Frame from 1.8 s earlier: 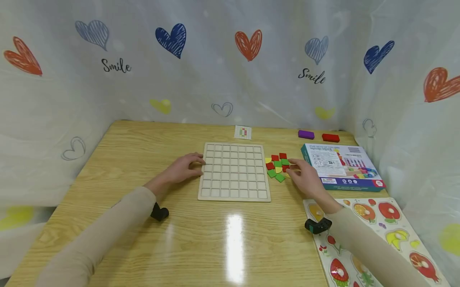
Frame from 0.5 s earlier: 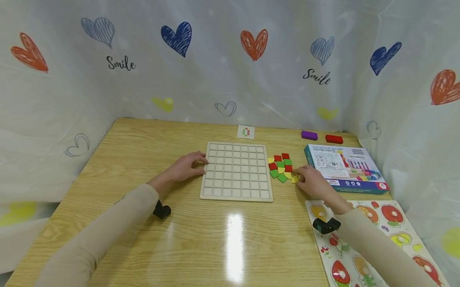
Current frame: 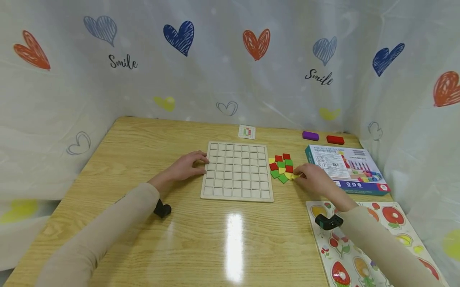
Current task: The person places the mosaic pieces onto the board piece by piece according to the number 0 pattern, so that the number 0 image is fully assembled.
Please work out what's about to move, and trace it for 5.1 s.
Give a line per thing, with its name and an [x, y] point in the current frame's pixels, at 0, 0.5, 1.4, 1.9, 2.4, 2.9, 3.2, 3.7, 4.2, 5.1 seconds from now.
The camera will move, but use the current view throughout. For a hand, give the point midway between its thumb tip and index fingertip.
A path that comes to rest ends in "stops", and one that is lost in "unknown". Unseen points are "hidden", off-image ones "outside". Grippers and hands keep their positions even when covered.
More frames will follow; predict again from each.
yellow mosaic piece: [293, 177] [246, 158] [228, 154] stops
right hand: [292, 177] [244, 158] [227, 154] [227, 154] [227, 153] [227, 153] [240, 152] [288, 168] [290, 176] [289, 181]

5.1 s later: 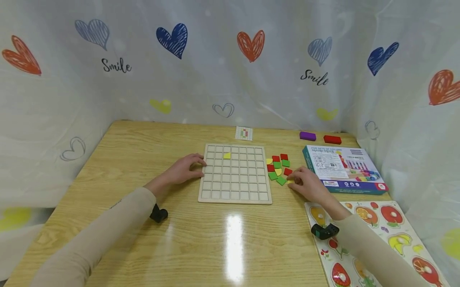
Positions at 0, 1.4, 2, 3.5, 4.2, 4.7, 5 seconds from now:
yellow mosaic piece: [290, 182] [262, 163] [242, 155] stops
right hand: [287, 182] [259, 165] [238, 155] [240, 155] [282, 161] [289, 173] [288, 172]

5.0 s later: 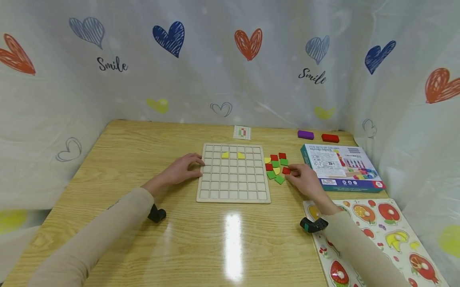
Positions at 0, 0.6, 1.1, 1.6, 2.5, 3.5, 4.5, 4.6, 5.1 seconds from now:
red square mosaic piece: [286, 171] [286, 171] [285, 171] [286, 171] [252, 157] [232, 156] stops
right hand: [286, 171] [286, 172] [286, 173] [286, 172] [250, 157] [231, 155] [236, 152] [240, 153] [277, 156]

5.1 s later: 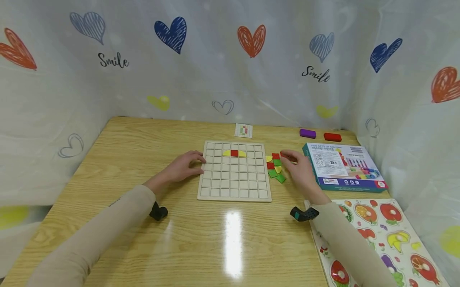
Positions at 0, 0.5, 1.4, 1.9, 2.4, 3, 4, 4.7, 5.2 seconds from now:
red square mosaic piece: [284, 155] [284, 155] [284, 154] [283, 155] [282, 155] [285, 155] [281, 153] [252, 160] [243, 161]
right hand: [279, 155] [287, 154] [284, 153] [284, 152] [283, 153] [283, 154] [279, 152] [251, 160] [243, 160]

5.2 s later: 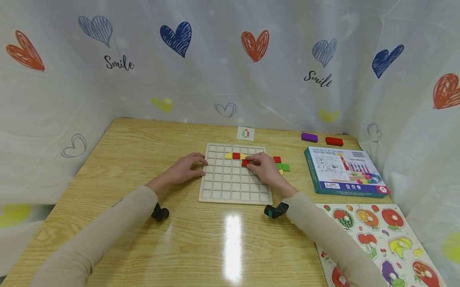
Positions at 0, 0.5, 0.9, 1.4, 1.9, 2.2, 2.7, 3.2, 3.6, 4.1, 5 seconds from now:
right hand: [245, 162] [244, 162] [244, 163] [244, 164] [244, 164] [244, 164] [262, 155] [282, 154] stops

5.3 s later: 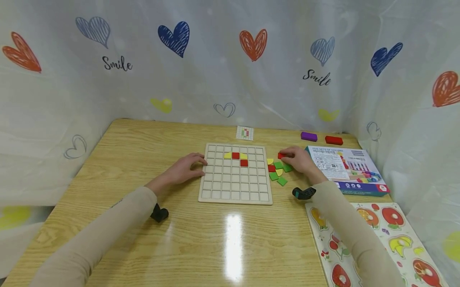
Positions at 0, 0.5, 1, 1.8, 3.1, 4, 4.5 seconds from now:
red square mosaic piece: [281, 155] [284, 158] [284, 158] [263, 161] [244, 170] stops
right hand: [280, 155] [283, 157] [284, 157] [262, 162] [244, 171] [246, 169] [267, 164]

